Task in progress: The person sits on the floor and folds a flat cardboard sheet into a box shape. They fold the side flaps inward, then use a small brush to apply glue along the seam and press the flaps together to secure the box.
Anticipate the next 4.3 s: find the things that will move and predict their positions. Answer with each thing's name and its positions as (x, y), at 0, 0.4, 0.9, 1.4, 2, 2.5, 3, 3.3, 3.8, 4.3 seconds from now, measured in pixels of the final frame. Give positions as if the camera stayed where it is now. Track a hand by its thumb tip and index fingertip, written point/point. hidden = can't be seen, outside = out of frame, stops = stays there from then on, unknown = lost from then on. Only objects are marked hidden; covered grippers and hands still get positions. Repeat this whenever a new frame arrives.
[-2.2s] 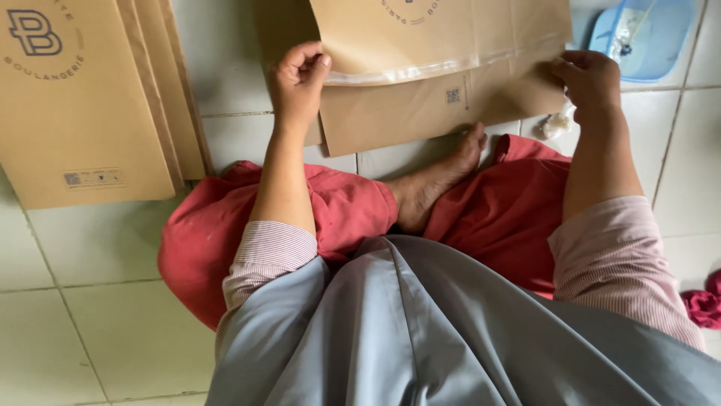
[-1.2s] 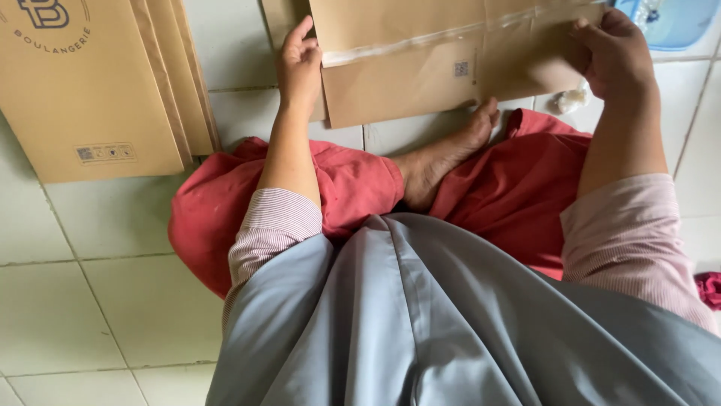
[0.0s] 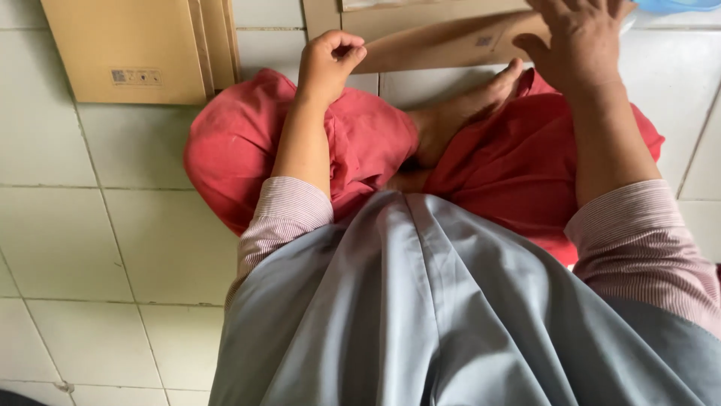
brown printed cardboard sheet: (473, 25) outside outside outside (443, 2) stops
left hand: (363, 49)/(361, 42) (357, 17)/(352, 32) (350, 25)/(348, 39) (344, 22)/(348, 36) (345, 24)/(350, 37) (345, 28)/(348, 40) stops
right hand: (512, 34)/outside outside (474, 3)/outside (477, 3)/(489, 2) (479, 4)/(494, 4) (477, 3)/outside (477, 2)/outside stops

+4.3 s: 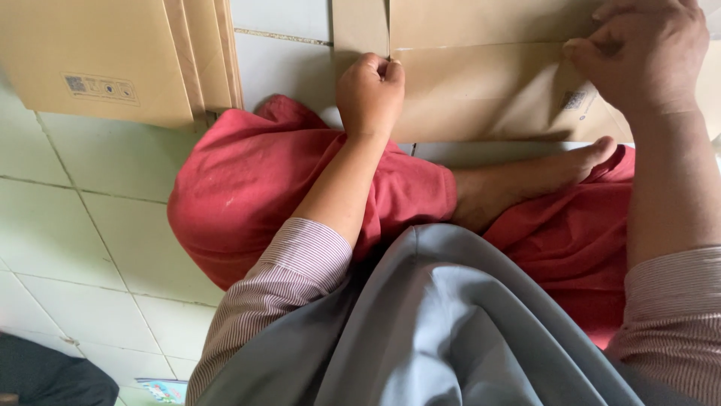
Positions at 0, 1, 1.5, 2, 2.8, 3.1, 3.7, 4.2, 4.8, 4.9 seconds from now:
left hand: (392, 64)/(390, 76) (389, 65)/(386, 78) (391, 65)/(388, 77) (397, 64)/(391, 80) (376, 18)/(377, 28) (379, 30)/(380, 31) (377, 35)/(378, 41) (377, 37)/(378, 47) stops
right hand: (575, 47)/(587, 43) (575, 50)/(590, 47) (570, 42)/(596, 57) (576, 41)/(600, 54) (564, 54)/(591, 50) (562, 54)/(584, 52) (559, 47)/(582, 47) stops

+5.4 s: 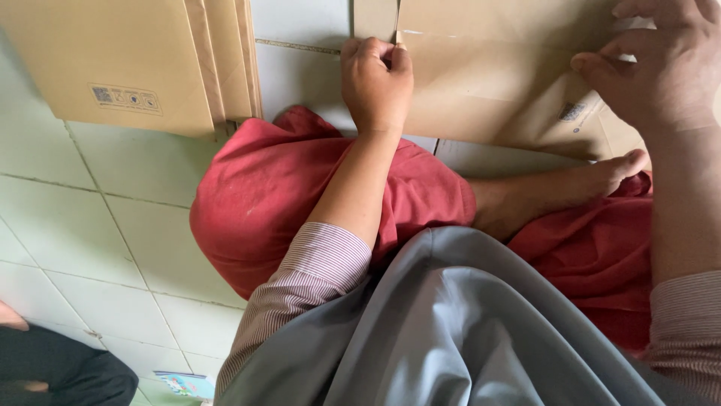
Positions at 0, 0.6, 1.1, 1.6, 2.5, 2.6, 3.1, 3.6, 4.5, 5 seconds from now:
left hand: (397, 49)/(396, 59) (397, 50)/(398, 60) (394, 50)/(396, 59) (397, 49)/(396, 59) (398, 50)/(387, 52) (398, 51)/(386, 48) (398, 45)/(390, 46) (397, 48)/(391, 45) (395, 51)/(394, 45) (478, 95)/(492, 51)

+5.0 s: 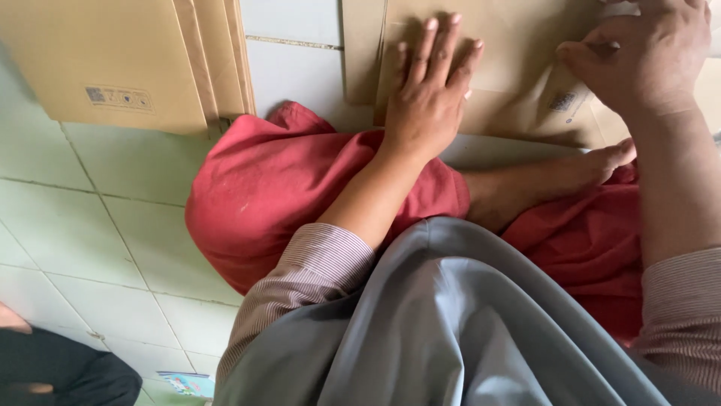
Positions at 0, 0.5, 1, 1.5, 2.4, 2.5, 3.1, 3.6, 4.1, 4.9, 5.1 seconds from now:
brown printed cardboard sheet: (534, 51) (537, 46) (536, 48) (539, 49) (537, 49) (537, 49) (538, 48) (550, 58) (548, 60) (550, 62) (561, 64)
left hand: (468, 86)/(479, 41) (477, 102)/(471, 41) (474, 101)/(471, 41) (469, 102)/(472, 42) (470, 101)/(472, 43) (470, 101)/(472, 42) (471, 101)/(473, 40) (468, 102)/(471, 41) (462, 88)/(466, 43) (463, 88)/(465, 42) (469, 87)/(469, 41)
right hand: (563, 49)/(586, 34) (568, 47)/(590, 39) (567, 49)/(587, 35) (565, 46)/(589, 35) (565, 48)/(587, 35) (567, 48)/(588, 35) (566, 50)/(592, 39) (609, 60)/(646, 50) (602, 57)/(641, 55) (622, 67)/(665, 43) outside

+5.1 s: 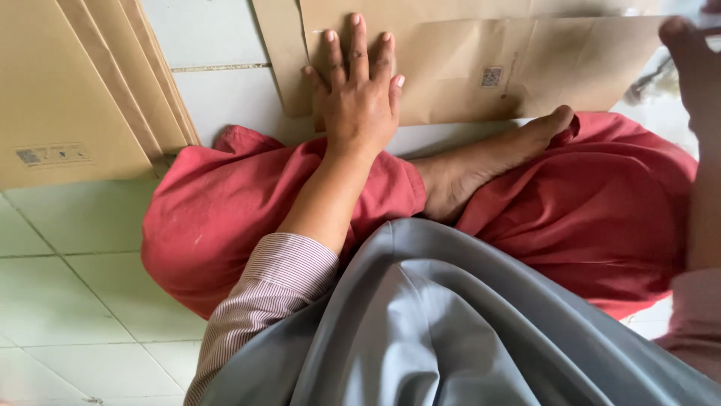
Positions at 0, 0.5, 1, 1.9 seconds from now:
right hand: (660, 27)/(690, 22) (620, 84)/(636, 69) (623, 80)/(658, 60) (625, 85)/(630, 71)

